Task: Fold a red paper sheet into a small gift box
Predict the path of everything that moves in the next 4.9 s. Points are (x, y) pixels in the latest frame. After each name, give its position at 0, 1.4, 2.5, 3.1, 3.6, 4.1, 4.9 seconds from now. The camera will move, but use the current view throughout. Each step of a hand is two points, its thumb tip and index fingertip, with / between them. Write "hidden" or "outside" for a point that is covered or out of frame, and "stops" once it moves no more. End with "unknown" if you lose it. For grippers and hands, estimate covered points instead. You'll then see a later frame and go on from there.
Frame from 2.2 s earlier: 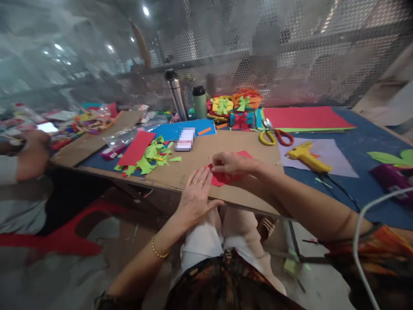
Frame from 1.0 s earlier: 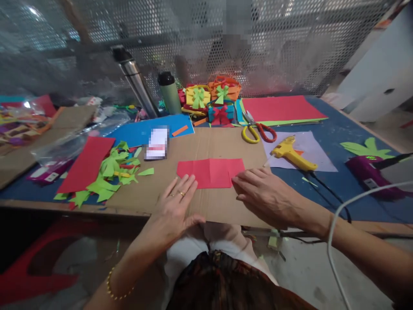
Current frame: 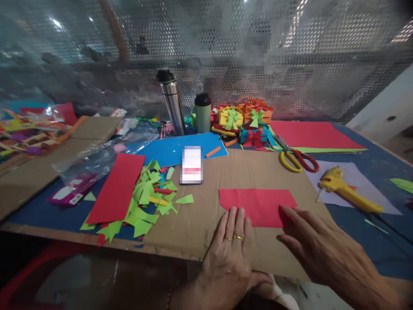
red paper sheet: (257, 207) (264, 206) (263, 205) (259, 205) (258, 214) (258, 215) (273, 196)
left hand: (280, 288)/(249, 218) (285, 285)/(245, 214) (267, 257)/(242, 204) (235, 208)/(231, 202) (274, 248)/(261, 224) (279, 283)/(261, 225) (272, 161)/(274, 159)
right hand: (281, 234)/(280, 212) (299, 255)/(283, 221) (295, 246)/(284, 224) (289, 224)/(284, 217) (290, 252)/(276, 235) (305, 249)/(277, 226) (275, 183)/(275, 184)

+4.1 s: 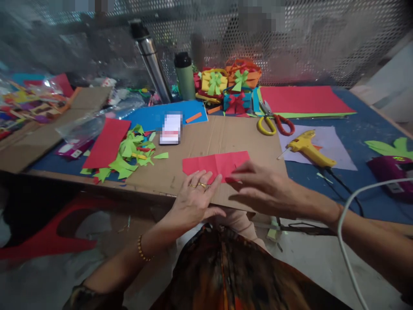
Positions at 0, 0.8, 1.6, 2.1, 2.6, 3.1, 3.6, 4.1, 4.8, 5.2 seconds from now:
red paper sheet: (216, 166) (235, 153) (234, 124) (243, 123) (236, 128) (245, 124) (237, 122) (228, 174) (236, 174) (234, 177)
left hand: (226, 214)/(220, 176) (232, 118)/(236, 118) (239, 137)/(237, 142) (229, 129)/(227, 131) (215, 112)/(209, 115) (222, 113)/(213, 120) (220, 113)/(212, 121) (223, 143)/(210, 143) (225, 157)/(218, 155) (226, 182)/(224, 172)
right hand: (240, 186)/(230, 175) (241, 144)/(243, 145) (237, 143)/(240, 149) (259, 126)/(259, 125) (261, 120)/(262, 124) (267, 111)/(268, 122) (260, 114)/(262, 123) (249, 140)/(248, 136) (238, 146)/(244, 149) (238, 144)/(242, 148)

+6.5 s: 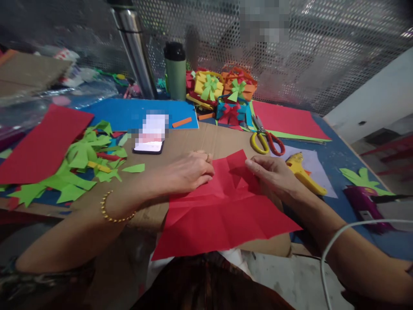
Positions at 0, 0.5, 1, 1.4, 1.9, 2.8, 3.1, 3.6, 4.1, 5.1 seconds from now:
red paper sheet: (223, 207) (223, 209) (225, 208) (226, 206) (226, 201) (227, 209) (227, 211) (227, 206) (224, 205) (222, 217)
left hand: (212, 177)/(207, 183) (209, 179)/(204, 183) (214, 194)/(218, 195) (213, 187)/(212, 191) (209, 187)/(207, 188) (208, 202)/(197, 191) (206, 198)/(200, 201) (214, 193)/(214, 192) (221, 192)/(236, 191) (219, 193)/(233, 194)
right hand: (243, 162)/(254, 176) (241, 179)/(240, 170) (241, 185)/(234, 156) (236, 190)/(229, 169) (236, 196)/(232, 176) (235, 188)/(230, 172) (236, 187)/(230, 173) (241, 177)/(235, 166) (238, 182)/(236, 164) (241, 182)/(234, 158)

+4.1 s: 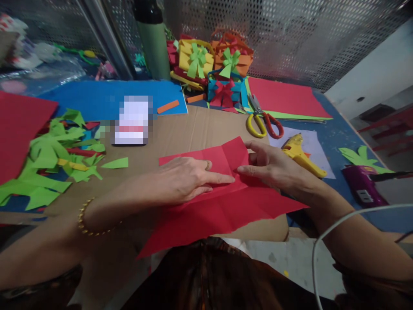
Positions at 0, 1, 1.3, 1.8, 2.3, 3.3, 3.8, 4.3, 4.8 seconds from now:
red paper sheet: (218, 196) (216, 209) (214, 210) (217, 211) (219, 206) (210, 209) (210, 209) (216, 206) (214, 204)
left hand: (214, 184)/(230, 181) (212, 185)/(228, 184) (212, 184)/(228, 183) (214, 188)/(227, 185) (211, 190)/(225, 186) (202, 164)/(208, 166) (191, 158)/(204, 168) (175, 130)/(193, 135) (153, 188)/(156, 160)
right hand: (231, 172)/(230, 152) (235, 172)/(227, 145) (235, 172)/(225, 150) (229, 172)/(235, 172) (221, 169)/(230, 178) (208, 159)/(219, 174) (205, 158)/(209, 165) (214, 169)/(208, 167) (214, 167)/(209, 167)

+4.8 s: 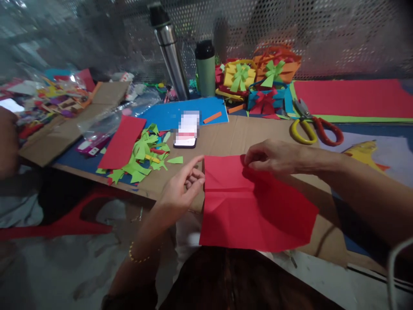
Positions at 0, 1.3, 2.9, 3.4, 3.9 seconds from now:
left hand: (202, 179)/(204, 158) (221, 181)/(212, 155) (227, 181)/(223, 156) (227, 181)/(228, 159) (223, 185)/(221, 167)
right hand: (253, 169)/(248, 169) (251, 169)/(248, 170) (252, 192)/(241, 184) (249, 199)/(232, 191) (248, 206)/(233, 195)

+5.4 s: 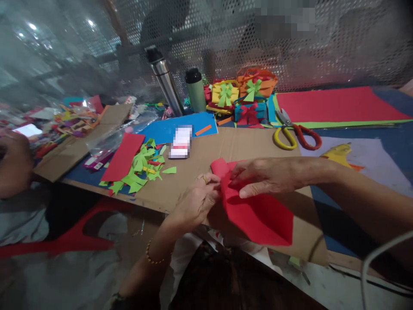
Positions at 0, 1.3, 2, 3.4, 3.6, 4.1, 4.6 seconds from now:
red paper sheet: (250, 203) (246, 215) (236, 216) (244, 218) (245, 218) stops
left hand: (221, 190)/(231, 191) (204, 176)/(210, 185) (206, 193)/(194, 202) (214, 196)/(220, 196) (217, 196)/(221, 197) (227, 194)/(220, 197) (232, 197)/(228, 185)
right hand: (234, 193)/(235, 196) (227, 177)/(211, 164) (232, 193)/(219, 203) (227, 196)/(231, 203) (230, 190)/(236, 199) (234, 166)/(236, 170) (235, 178)/(235, 175)

